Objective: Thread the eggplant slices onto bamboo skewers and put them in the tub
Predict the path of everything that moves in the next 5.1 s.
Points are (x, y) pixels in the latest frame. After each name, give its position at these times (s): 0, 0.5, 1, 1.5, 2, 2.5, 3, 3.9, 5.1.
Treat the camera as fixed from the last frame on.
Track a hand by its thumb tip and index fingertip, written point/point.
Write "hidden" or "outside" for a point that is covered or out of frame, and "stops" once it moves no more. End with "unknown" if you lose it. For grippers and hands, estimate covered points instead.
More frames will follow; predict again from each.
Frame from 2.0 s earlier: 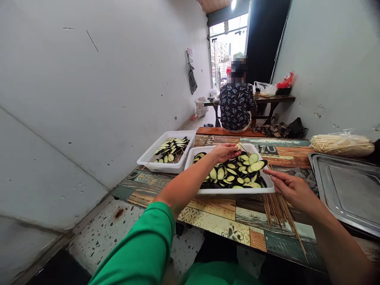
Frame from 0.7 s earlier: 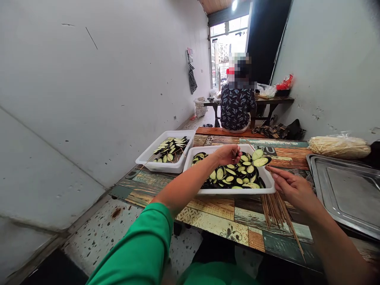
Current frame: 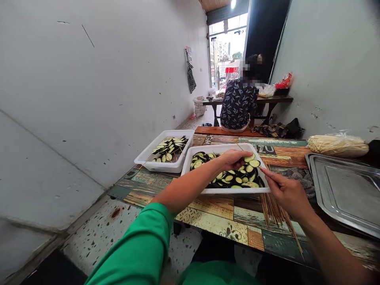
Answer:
bamboo skewer with eggplant slices: (254, 162) (257, 159) (260, 157) (254, 162) (253, 163) (254, 163) (255, 163) (257, 159) (257, 159)
small eggplant slice: (247, 158) (245, 156) (241, 152) (238, 142) (233, 141) (235, 141) (239, 144) (247, 140) (236, 133)
left hand: (254, 155)/(246, 158) (263, 165)/(251, 165) (245, 150)/(248, 149) (235, 143)/(236, 142) (231, 141)/(233, 140) (233, 142)/(233, 141) (239, 145)/(237, 144) (246, 142)/(246, 140) (235, 132)/(235, 131)
right hand: (266, 178)/(260, 169) (269, 177)/(262, 166) (272, 176)/(266, 164) (270, 178)/(262, 170) (268, 180)/(261, 172) (269, 179)/(261, 172) (268, 179)/(261, 172) (269, 177)/(263, 170) (271, 177)/(264, 171)

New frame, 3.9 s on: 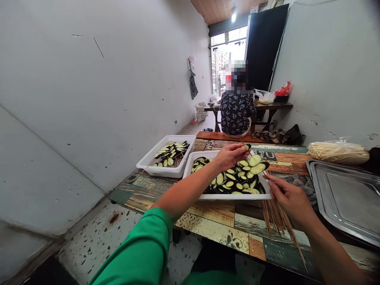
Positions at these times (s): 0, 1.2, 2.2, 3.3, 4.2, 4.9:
bamboo skewer with eggplant slices: (257, 165) (257, 165) (256, 165) (260, 164) (258, 164) (264, 161)
small eggplant slice: (247, 146) (236, 139) (237, 141) (253, 152) (251, 153) (257, 150)
left hand: (246, 149)/(246, 146) (235, 138)/(235, 137) (237, 140)/(237, 139) (253, 151)/(251, 151) (253, 152)/(251, 157) unknown

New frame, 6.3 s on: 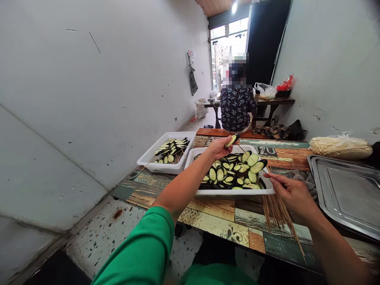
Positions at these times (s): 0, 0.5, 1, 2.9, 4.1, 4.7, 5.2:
bamboo skewer with eggplant slices: (255, 164) (256, 163) (257, 163) hidden (261, 156) (253, 162) (254, 162)
small eggplant slice: (246, 157) (247, 156) (248, 156) hidden (254, 149) (246, 157) (246, 158)
long eggplant slice: (232, 141) (235, 142) (239, 143) hidden (250, 142) (241, 150) (241, 151)
left hand: (234, 136)/(236, 138) (236, 140)/(237, 139) (239, 142)/(242, 142) (243, 157)/(243, 157) (234, 166)/(234, 164) (230, 141)/(231, 141) (232, 142)/(234, 140)

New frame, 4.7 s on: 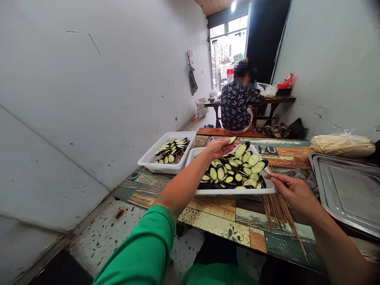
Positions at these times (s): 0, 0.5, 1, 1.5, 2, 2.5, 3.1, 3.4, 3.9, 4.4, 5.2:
oval eggplant slice: (232, 140) (235, 141) (235, 140) (229, 141) (234, 140) (235, 140) (238, 141) (238, 142) (239, 137) stops
left hand: (230, 141)/(231, 140) (232, 141)/(234, 140) (233, 140)/(235, 139) (230, 140)/(230, 137) (233, 140)/(233, 138) (234, 139)/(234, 138) (236, 142)/(237, 140) (238, 142)/(237, 141) (246, 140)/(250, 143) (248, 142)/(252, 144) (239, 138)/(241, 137)

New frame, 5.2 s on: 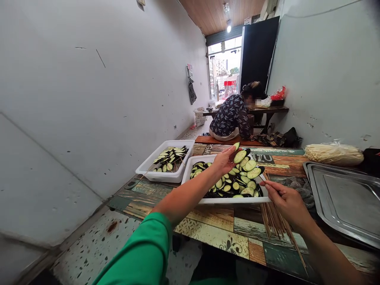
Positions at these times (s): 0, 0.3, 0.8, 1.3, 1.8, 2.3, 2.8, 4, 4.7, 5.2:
bamboo skewer with eggplant slices: (250, 166) (251, 166) (251, 165) (254, 160) (250, 163) (250, 164) (252, 165) stops
small eggplant slice: (245, 162) (245, 162) (245, 161) (249, 156) (247, 158) (247, 158) (248, 159) (246, 156) (251, 161) (250, 161)
left hand: (235, 146)/(237, 146) (237, 148)/(238, 147) (237, 146)/(239, 148) (231, 140)/(235, 144) (238, 148)/(237, 149) (237, 148)/(236, 150) (237, 149)/(236, 150) (245, 149)/(249, 153) (245, 148)/(250, 152) (234, 143)/(237, 145)
right hand: (266, 186)/(259, 185) (267, 186)/(260, 185) (267, 186)/(260, 184) (272, 183)/(266, 175) (269, 183)/(263, 178) (269, 184)/(263, 179) (270, 184)/(264, 178) (265, 184)/(259, 180) stops

